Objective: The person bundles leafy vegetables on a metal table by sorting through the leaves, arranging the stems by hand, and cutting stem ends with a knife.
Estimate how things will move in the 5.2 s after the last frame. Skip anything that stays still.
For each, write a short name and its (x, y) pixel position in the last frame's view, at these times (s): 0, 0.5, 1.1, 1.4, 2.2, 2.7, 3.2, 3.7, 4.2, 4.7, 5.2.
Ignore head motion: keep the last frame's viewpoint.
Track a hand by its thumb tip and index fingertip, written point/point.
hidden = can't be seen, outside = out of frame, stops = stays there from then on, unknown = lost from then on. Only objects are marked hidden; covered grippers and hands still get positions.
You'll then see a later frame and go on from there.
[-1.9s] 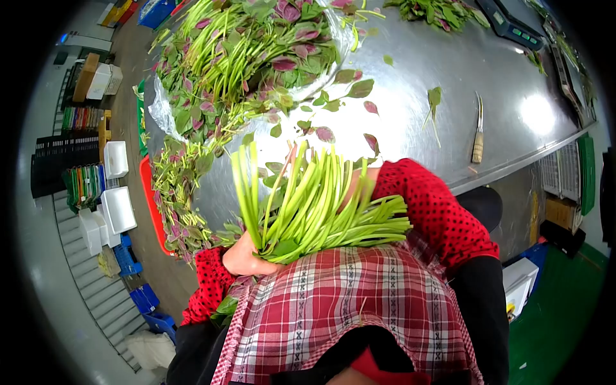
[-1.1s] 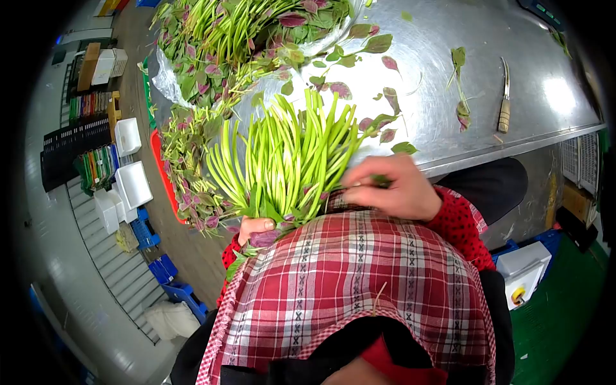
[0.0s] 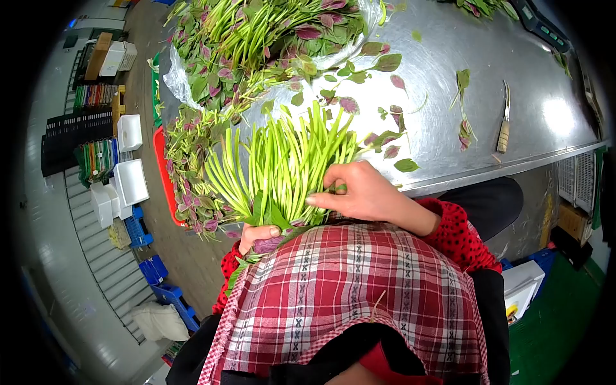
bunch of green and purple amaranth: (279, 183) (284, 186) (286, 188) (287, 187) (300, 185) (286, 184) (313, 217) (323, 205) (325, 202) (342, 147) (437, 115)
left hand: (278, 231)/(289, 204) (277, 233)/(283, 215) (278, 235)/(283, 216) (278, 236)/(282, 216) (284, 242)/(288, 208) (277, 248)/(279, 210) (303, 234)/(318, 202) (314, 237)/(331, 222) (318, 225)/(334, 218) (285, 235)/(295, 221) (438, 172)/(418, 140)
right hand: (317, 200)/(333, 192) (345, 187)/(348, 191) (343, 174)/(342, 178) (393, 162)/(391, 168) (457, 91)/(479, 84) (337, 96)/(337, 78) (276, 200)/(215, 124) (422, 137)/(418, 91) (398, 225)/(391, 216) (396, 219)/(390, 214) (413, 220)/(417, 170)

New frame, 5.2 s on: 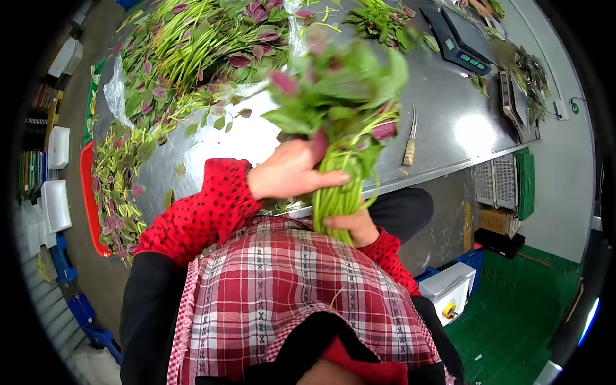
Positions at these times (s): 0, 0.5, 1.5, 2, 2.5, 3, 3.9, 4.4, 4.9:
bunch of green and purple amaranth: (342, 130) (365, 129) (284, 127) (280, 125) (271, 133) (267, 133) (149, 122) (144, 119) (172, 121)
smaller bunch of amaranth: hidden hidden hidden hidden hidden hidden (124, 19) outside outside
left hand: (343, 176)/(326, 153) (215, 202)/(217, 193) (283, 174)/(297, 176) (279, 171)/(288, 172) (273, 179)/(279, 174) (265, 184)/(268, 170) (161, 166)/(164, 165) (165, 155)/(169, 157) (192, 160)/(194, 159)
right hand: (325, 220)/(325, 179) (357, 179)/(351, 159) (370, 184)/(380, 183) (284, 167)/(288, 153) (275, 189)/(276, 170) (271, 184)/(268, 177) (307, 124)/(303, 121) (299, 85)/(295, 80) (336, 59)/(330, 51)

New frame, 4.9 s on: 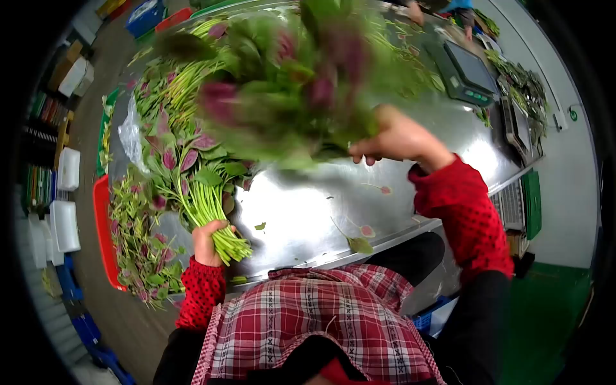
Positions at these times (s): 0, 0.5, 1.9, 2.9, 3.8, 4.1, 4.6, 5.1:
bunch of green and purple amaranth: (197, 183) (213, 203) (221, 202) (289, 179) (279, 191) (277, 188) (278, 190) (274, 195)
smaller bunch of amaranth: (294, 87) (338, 109) (435, 74) (436, 94) (436, 94) (436, 94) hidden hidden
left hand: (221, 222)/(222, 220) (230, 221)/(234, 223) (244, 230)/(246, 229) (282, 223)/(289, 222) (278, 237)/(286, 241) (273, 240)/(279, 240) (278, 246)/(281, 242) (274, 249)/(282, 238)
right hand: (362, 140)/(355, 129) (353, 189)/(350, 184) (421, 108)/(429, 107) (288, 239)/(290, 230) (292, 245)/(288, 236) (293, 248)/(289, 237) (293, 256)/(288, 245) (285, 251)/(279, 239)

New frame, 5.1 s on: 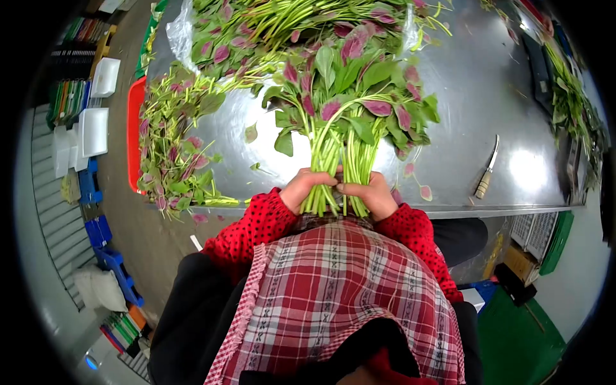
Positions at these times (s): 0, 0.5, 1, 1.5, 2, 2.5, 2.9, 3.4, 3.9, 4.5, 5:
bunch of green and purple amaranth: (346, 120) (352, 119) (353, 116) (349, 106) (328, 40) (305, 9) outside hidden outside (345, 107) (348, 116)
left hand: (329, 181)/(339, 171) (348, 181)/(350, 172) (342, 178)/(344, 169) (309, 166)/(307, 155) (202, 106)/(208, 84) (183, 71)/(187, 53) (158, 44)/(161, 32) (144, 38)/(156, 18) (185, 22)/(187, 24) (341, 160)/(347, 159) (346, 165)/(351, 166)
right hand: (343, 187)/(338, 171) (346, 195)/(344, 184) (349, 193)/(346, 186) (382, 182)/(376, 175) (426, 151)/(428, 155) (436, 129)/(437, 140) (511, 102)/(498, 118) (501, 88)/(491, 97) (478, 95)/(471, 100) (355, 164)/(356, 148) (355, 183)/(347, 168)

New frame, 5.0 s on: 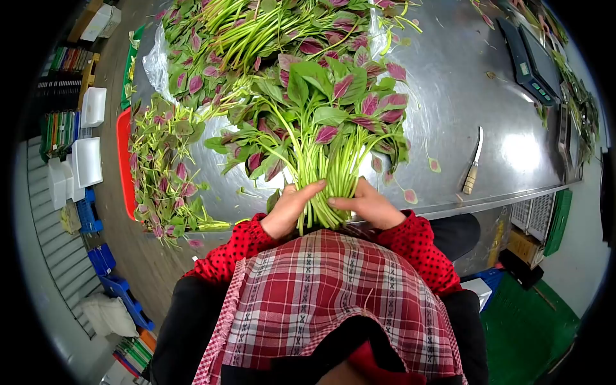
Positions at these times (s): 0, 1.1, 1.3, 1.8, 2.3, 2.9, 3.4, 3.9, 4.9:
bunch of green and purple amaranth: (318, 135) (312, 134) (313, 135) (314, 137) (288, 108) (166, 6) (332, 128) (353, 125) (437, 28)
left hand: (321, 183)/(328, 182) (317, 187)/(315, 182) (304, 184)/(303, 178) (323, 185)/(327, 178) (199, 150)/(203, 153) (197, 77)/(202, 82) (341, 181)/(343, 179) (342, 181)/(346, 182) (395, 204)/(399, 169)
right hand: (331, 201)/(322, 186) (327, 202)/(323, 183) (333, 200)/(331, 185) (328, 204)/(322, 186) (425, 177)/(415, 174) (431, 94)/(425, 96) (339, 195)/(334, 179) (327, 200)/(342, 162) (434, 164)/(431, 144)

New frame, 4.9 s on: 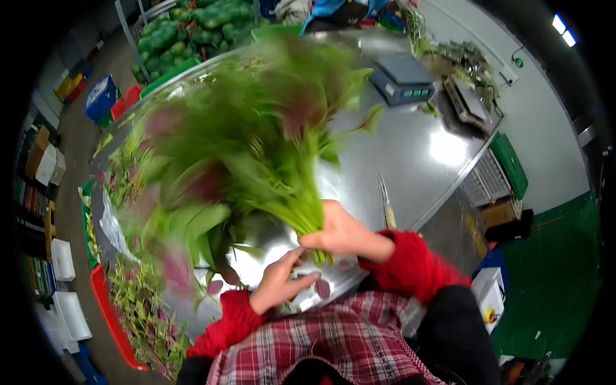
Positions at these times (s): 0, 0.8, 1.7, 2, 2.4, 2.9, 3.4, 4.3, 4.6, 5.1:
bunch of green and purple amaranth: (255, 154) (381, 92) (351, 93) (345, 98) stops
pile of leaf and stem scraps: (142, 313) (142, 313) (142, 313) (142, 313) (142, 313) (142, 313) (142, 313) (142, 313) (132, 312) (121, 310)
left hand: (314, 279)/(305, 252) (311, 262)/(299, 241) (307, 258)/(298, 243) (309, 258)/(299, 243) (306, 262)/(297, 245) (303, 208)/(293, 188) (171, 289)/(164, 287) (187, 309)/(177, 295) (158, 330)/(149, 316) (188, 344)/(188, 349)
right hand: (303, 241)/(297, 229) (374, 114)/(376, 114) (346, 115)/(349, 113) (375, 104)/(373, 112) (362, 154)/(365, 153) (305, 288)/(296, 271) (261, 276)/(252, 265) (315, 249)/(313, 241) stops

